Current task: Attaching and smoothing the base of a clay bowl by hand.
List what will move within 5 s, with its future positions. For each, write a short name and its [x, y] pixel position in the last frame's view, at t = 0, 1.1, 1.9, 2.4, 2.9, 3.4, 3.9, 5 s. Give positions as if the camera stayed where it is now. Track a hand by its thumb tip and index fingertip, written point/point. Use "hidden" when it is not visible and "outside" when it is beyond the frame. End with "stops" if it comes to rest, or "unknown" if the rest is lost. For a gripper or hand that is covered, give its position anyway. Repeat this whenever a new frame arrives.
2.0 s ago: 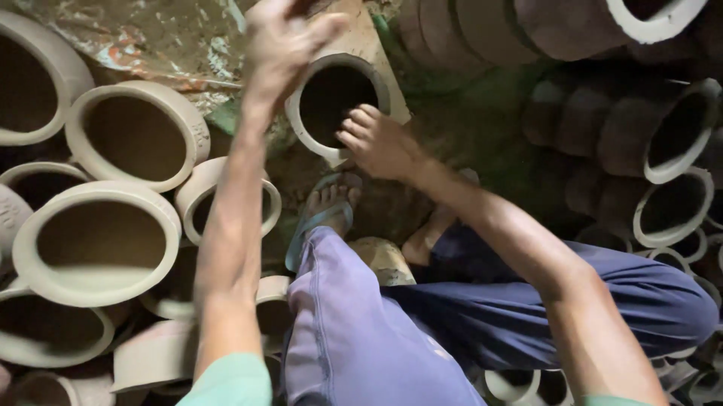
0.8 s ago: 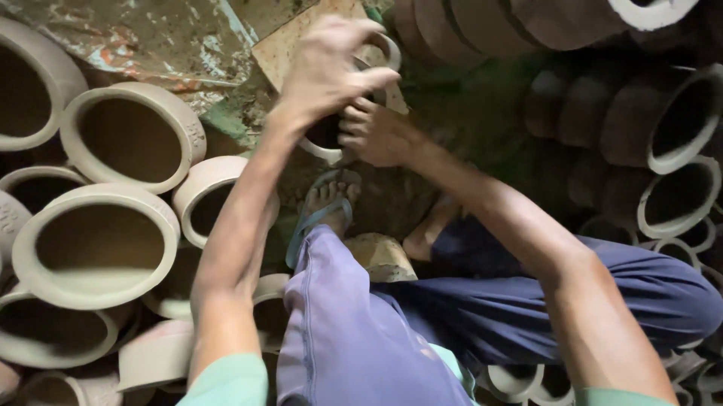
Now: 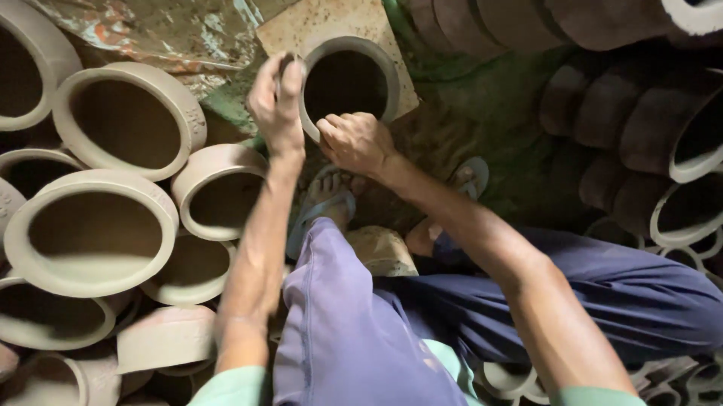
clay bowl with embossed lettering: [347, 89] [341, 101] [343, 107] [344, 97] [363, 105] [406, 153] [416, 266] [444, 320]
metal ring scraper: [287, 74] [279, 120] [374, 57] [292, 133] [187, 148] outside [306, 192] [334, 227]
left hand: [297, 69]/[293, 60] [278, 122]/[273, 106] [381, 65]/[370, 29] [316, 131]/[298, 119] [193, 165]/[172, 123] outside/[3, 302] [245, 199]/[333, 171] [289, 256]/[353, 189]
right hand: [319, 141]/[328, 136] [315, 168]/[323, 141] [330, 152]/[329, 143] [322, 152]/[332, 143] [409, 80]/[381, 75] [482, 178]/[451, 151] [500, 321]/[435, 294] [543, 364]/[480, 350]

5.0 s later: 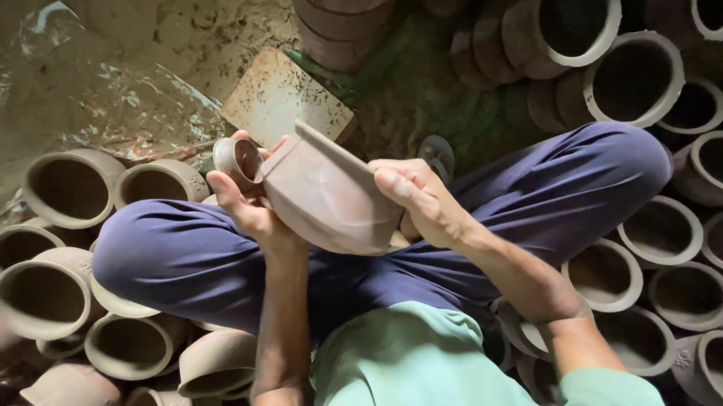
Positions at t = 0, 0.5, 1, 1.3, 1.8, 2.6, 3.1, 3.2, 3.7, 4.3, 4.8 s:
clay bowl with embossed lettering: [332, 192] [331, 211] [346, 203] [360, 189] [363, 167] [363, 168] [366, 160] [365, 160] [372, 152] stops
metal ring scraper: [237, 162] [274, 149] [280, 149] [332, 197] [367, 193] [364, 191] [363, 191] [360, 194] [322, 226] [353, 203] [371, 195]
left hand: [208, 180]/[242, 139] [238, 153]/[284, 140] [246, 152]/[289, 138] [348, 215]/[307, 152] [399, 197]/[357, 154] [394, 204]/[355, 153] [387, 196]/[356, 155] [384, 198]/[353, 157] [350, 230]/[320, 186] [377, 209]/[346, 164] [401, 210]/[365, 158]
right hand: [381, 175]/[371, 203] [391, 204]/[405, 223] [388, 160]/[374, 201] [386, 153]/[373, 193] [388, 155]/[377, 193] [396, 149]/[380, 188] [391, 147]/[386, 182] [390, 147]/[391, 184] [416, 124]/[398, 160] [409, 128]/[395, 163] [433, 108]/[405, 138]

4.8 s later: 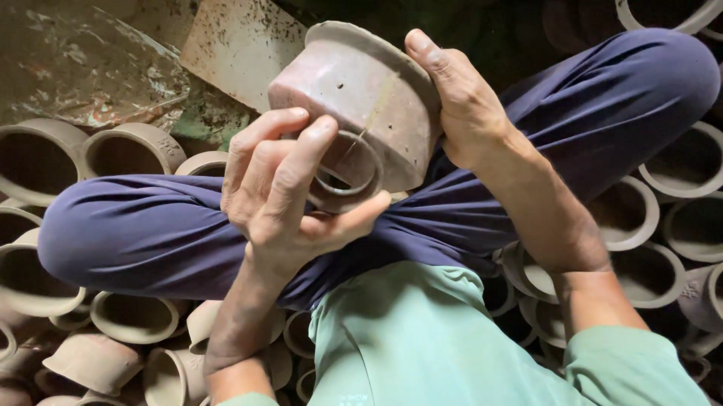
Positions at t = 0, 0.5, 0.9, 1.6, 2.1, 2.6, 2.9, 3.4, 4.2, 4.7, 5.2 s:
clay bowl with embossed lettering: [357, 104] [368, 96] [365, 103] [359, 101] [353, 113] [354, 105] [350, 106] [334, 119] [324, 144] [331, 130] [350, 111]
metal ring scraper: [343, 170] [317, 190] [330, 163] [348, 207] [289, 173] [343, 169] [341, 137] [183, 78] [221, 63] [272, 58] [330, 167]
left hand: [386, 182]/[327, 124] [351, 194]/[306, 147] [369, 183]/[311, 118] [373, 237]/[325, 151] [340, 207]/[283, 112] [375, 179]/[336, 114] [378, 161]/[327, 87] [150, 103]/[201, 71] [179, 81]/[222, 24] [242, 64]/[306, 60] [381, 192]/[298, 102]
right hand: [423, 37]/[391, 82] [443, 18]/[397, 49] [441, 31]/[406, 68] [428, 44]/[405, 110] [407, 54]/[379, 112] [399, 56]/[379, 115] [395, 58]/[377, 113] [398, 107]/[380, 130] [363, 142]/[357, 159] [364, 186]/[329, 115] [401, 51]/[356, 82]

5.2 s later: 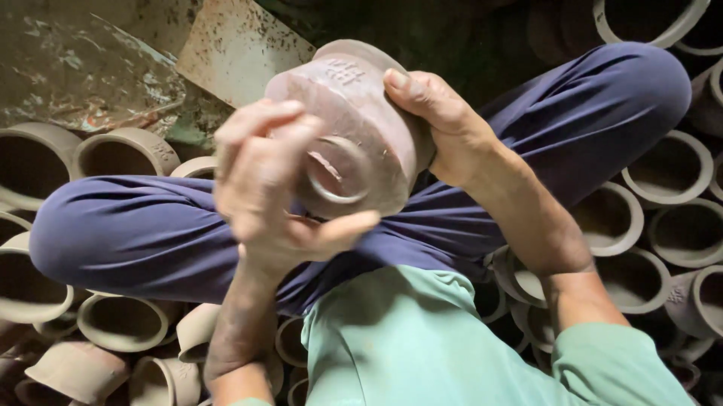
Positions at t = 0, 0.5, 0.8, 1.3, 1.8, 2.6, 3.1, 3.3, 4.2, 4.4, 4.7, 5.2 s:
clay bowl with embossed lettering: [350, 126] [354, 128] [362, 128] [362, 130] [324, 169] [343, 163] [339, 133] [341, 131] [349, 121] [353, 119] [354, 122] [358, 114]
metal ring scraper: [332, 175] [308, 184] [353, 148] [279, 133] [247, 86] [268, 108] [352, 169] [352, 168] [355, 158] [351, 163] [346, 171] [338, 178]
left hand: [379, 199]/[306, 115] [360, 202]/[299, 124] [394, 179]/[344, 93] [328, 153]/[277, 80] [204, 92]/[277, 70] [258, 140]/[263, 77] [391, 176]/[334, 122] [388, 173]/[333, 124] [389, 164]/[339, 110] [381, 167]/[336, 117] [371, 177]/[332, 126] [365, 186]/[322, 129]
right hand: [399, 74]/[357, 101] [409, 75]/[370, 99] [406, 82]/[371, 110] [417, 86]/[377, 108] [382, 182]/[383, 188] [373, 132]/[374, 173] [379, 115]/[370, 167] [380, 118]/[369, 166] [386, 110]/[376, 154] [382, 112]/[385, 152] [379, 114]/[401, 150] [397, 93]/[400, 140]

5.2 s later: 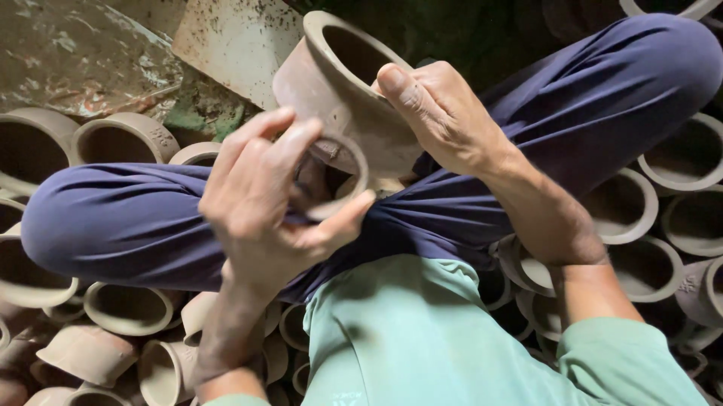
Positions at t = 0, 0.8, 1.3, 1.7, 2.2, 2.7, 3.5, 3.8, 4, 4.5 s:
clay bowl with embossed lettering: [349, 99] [359, 96] [361, 95] [366, 94] [355, 111] [357, 101] [362, 77] [370, 55] [353, 81] [366, 81]
metal ring scraper: [329, 175] [341, 169] [340, 163] [291, 203] [263, 138] [204, 141] [214, 82] [200, 101] [203, 86] [248, 147]
left hand: [360, 181]/[307, 122] [386, 188]/[320, 118] [382, 176]/[316, 111] [340, 218]/[271, 142] [321, 165]/[256, 81] [259, 149]/[227, 75] [151, 105]/[238, 60] [159, 152]/[204, 78] [143, 107]/[224, 56] [248, 184]/[223, 83]
right hand: [392, 75]/[397, 126] [437, 20]/[403, 75] [439, 23]/[404, 78] [460, 4]/[398, 18] [428, 47]/[393, 107] [442, 30]/[401, 93] outside/[393, 7] [484, 20]/[421, 6] [464, 97]/[403, 70] [470, 18]/[413, 13]

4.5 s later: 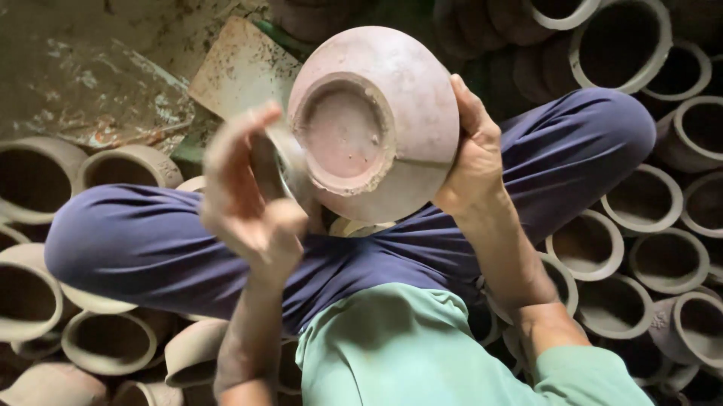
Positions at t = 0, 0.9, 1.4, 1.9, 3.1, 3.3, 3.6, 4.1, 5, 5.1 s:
clay bowl with embossed lettering: [375, 124] [387, 117] [385, 115] [387, 120] [379, 159] [378, 149] [376, 155] [377, 150] [377, 158] [370, 158]
metal ring scraper: [280, 167] [345, 196] [351, 206] [342, 179] [323, 178] [378, 198] [360, 206] [374, 193] [317, 183] [294, 190]
left hand: [280, 197]/[263, 114] [395, 224]/[318, 158] [395, 236]/[323, 167] [386, 211]/[307, 139] [338, 186]/[303, 103] [411, 228]/[369, 150] [390, 227]/[358, 158] [405, 223]/[369, 148] [360, 210]/[319, 132] [340, 214]/[297, 132]
right hand: [464, 82]/[418, 74] [480, 107]/[426, 90] [477, 101]/[427, 84] [465, 133]/[416, 106] [452, 136]/[403, 125] [448, 136]/[402, 128] [447, 138]/[396, 132] [450, 128]/[399, 121] stops

